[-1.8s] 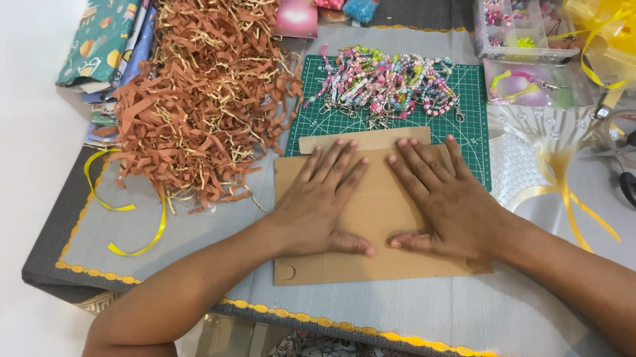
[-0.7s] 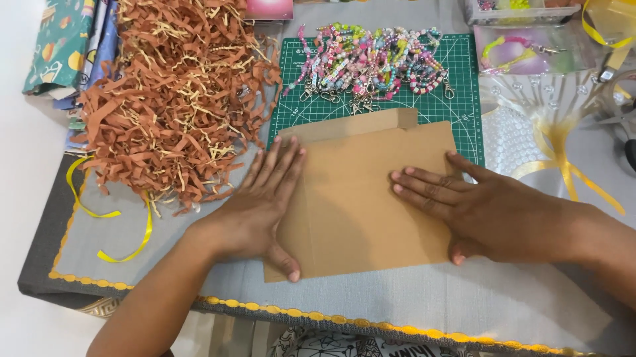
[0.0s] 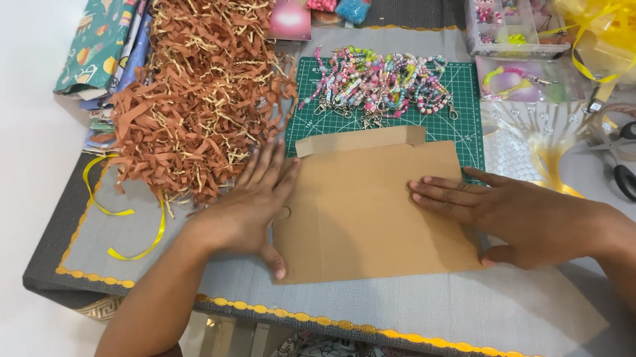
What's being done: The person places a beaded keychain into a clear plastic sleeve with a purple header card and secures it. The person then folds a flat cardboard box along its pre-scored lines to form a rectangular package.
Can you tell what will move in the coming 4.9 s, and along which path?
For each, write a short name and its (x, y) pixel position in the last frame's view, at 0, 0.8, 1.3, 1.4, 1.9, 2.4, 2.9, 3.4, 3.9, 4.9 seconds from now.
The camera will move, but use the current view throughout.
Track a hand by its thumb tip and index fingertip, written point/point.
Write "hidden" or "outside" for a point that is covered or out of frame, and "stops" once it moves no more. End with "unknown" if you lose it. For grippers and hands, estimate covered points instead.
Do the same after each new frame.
flat brown cardboard box: (373, 208) (376, 209) (378, 207) (379, 208) (379, 209) (382, 211) (369, 230) (363, 175) (393, 195) (398, 209)
left hand: (290, 279)/(297, 153) (363, 218)/(348, 154) (343, 202)/(322, 146) (341, 200)/(320, 147) (343, 199)/(327, 154) (341, 188)/(332, 160) (263, 269)/(286, 274) (181, 148)/(214, 177) (325, 110)/(329, 103) (363, 263)/(401, 263)
right hand: (480, 262)/(415, 195) (390, 231)/(380, 161) (407, 211)/(403, 156) (411, 189)/(409, 152) (421, 160)/(417, 116) (447, 130)/(436, 128) (473, 130)/(497, 99) (520, 201)/(524, 202) (480, 307)/(457, 308) (476, 231)/(444, 210)

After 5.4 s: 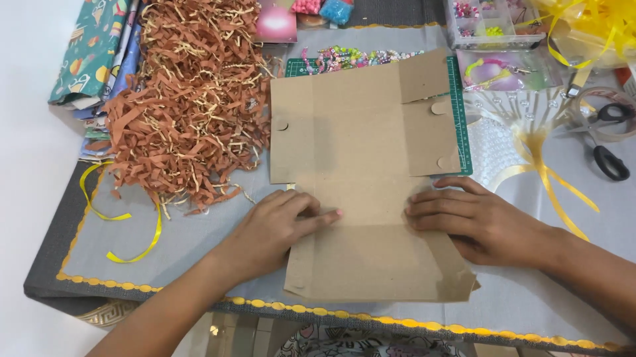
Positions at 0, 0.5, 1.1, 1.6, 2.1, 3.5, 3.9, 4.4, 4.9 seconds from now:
flat brown cardboard box: (366, 178) (362, 149) (362, 144) (360, 141) (359, 145) (358, 142) (358, 143) (362, 153) (345, 141)
left hand: (303, 232)/(340, 215) (323, 205)/(306, 182) (328, 202)/(356, 185) (347, 216)/(340, 157) (319, 224)/(314, 163) (318, 236)/(293, 135) (328, 180)/(296, 116) (336, 185)/(320, 144) (304, 169)/(278, 114)
right hand: (443, 230)/(412, 225) (424, 208)/(436, 211) (409, 224)/(380, 209) (407, 221)/(380, 216) (477, 206)/(419, 214) (427, 214)/(405, 209) (397, 183)/(417, 128) (400, 190)/(409, 139) (433, 160)/(468, 105)

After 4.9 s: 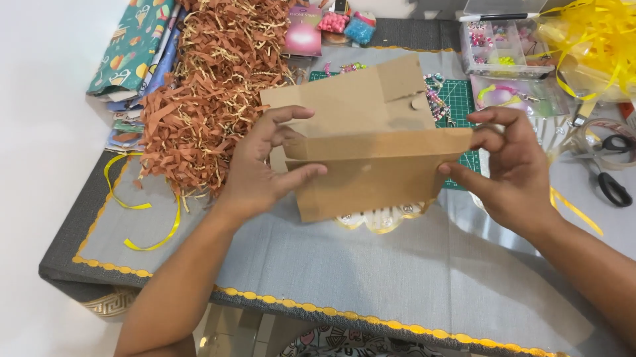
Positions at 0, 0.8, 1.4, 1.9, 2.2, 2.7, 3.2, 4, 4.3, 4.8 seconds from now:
left hand: (326, 170)/(306, 117) (346, 269)/(341, 258) (345, 247)/(324, 235) (353, 257)/(370, 247) (331, 288)/(358, 248) (297, 286)/(327, 251) (365, 252)/(348, 244) (309, 258)/(320, 235) (355, 249)/(351, 230) (328, 249)/(337, 233)
right hand: (446, 171)/(481, 123) (431, 266)/(425, 249) (430, 239)/(419, 236) (408, 262)/(374, 246) (414, 259)/(384, 246) (491, 255)/(435, 247) (419, 253)/(399, 241) (452, 236)/(442, 250) (439, 246)/(437, 250) (441, 243)/(438, 254)

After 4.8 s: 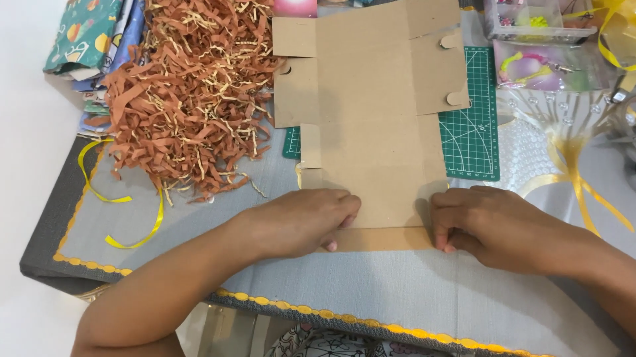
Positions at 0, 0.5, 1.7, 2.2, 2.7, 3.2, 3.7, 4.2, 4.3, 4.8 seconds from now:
flat brown cardboard box: (370, 121) (372, 124) (382, 116) (385, 115) (386, 118) (388, 119) (392, 135) (389, 133) (387, 134) (382, 132)
left hand: (328, 246)/(337, 229) (291, 267)/(312, 227) (361, 219)/(361, 223) (362, 218)/(362, 226) (372, 227)/(363, 233) (374, 222)/(369, 233) (334, 194)/(357, 194) (375, 257)/(371, 226) (372, 257)/(372, 227) (361, 253)/(357, 247)
right hand: (451, 239)/(448, 251) (450, 242)/(448, 252) (450, 218)/(458, 223) (428, 223)/(427, 223) (415, 238)/(414, 229) (424, 237)/(418, 233) (416, 264)/(397, 260) (399, 250)/(407, 241) (397, 246)/(413, 242) (433, 240)/(438, 245)

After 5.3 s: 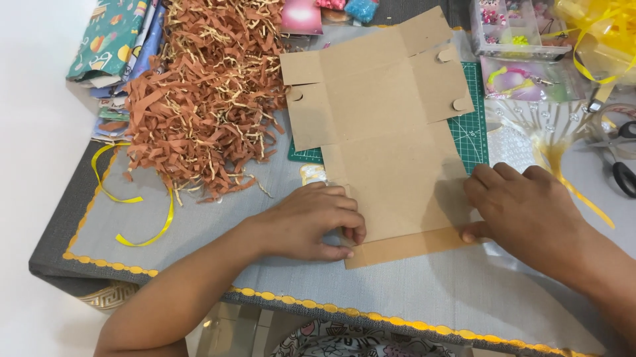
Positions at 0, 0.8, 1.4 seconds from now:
flat brown cardboard box: (380, 137) (387, 132) (404, 147)
left hand: (350, 255)/(352, 243) (366, 219)/(354, 217) (281, 159)/(309, 127)
right hand: (464, 232)/(487, 204) (399, 266)/(393, 236) (432, 291)/(422, 265)

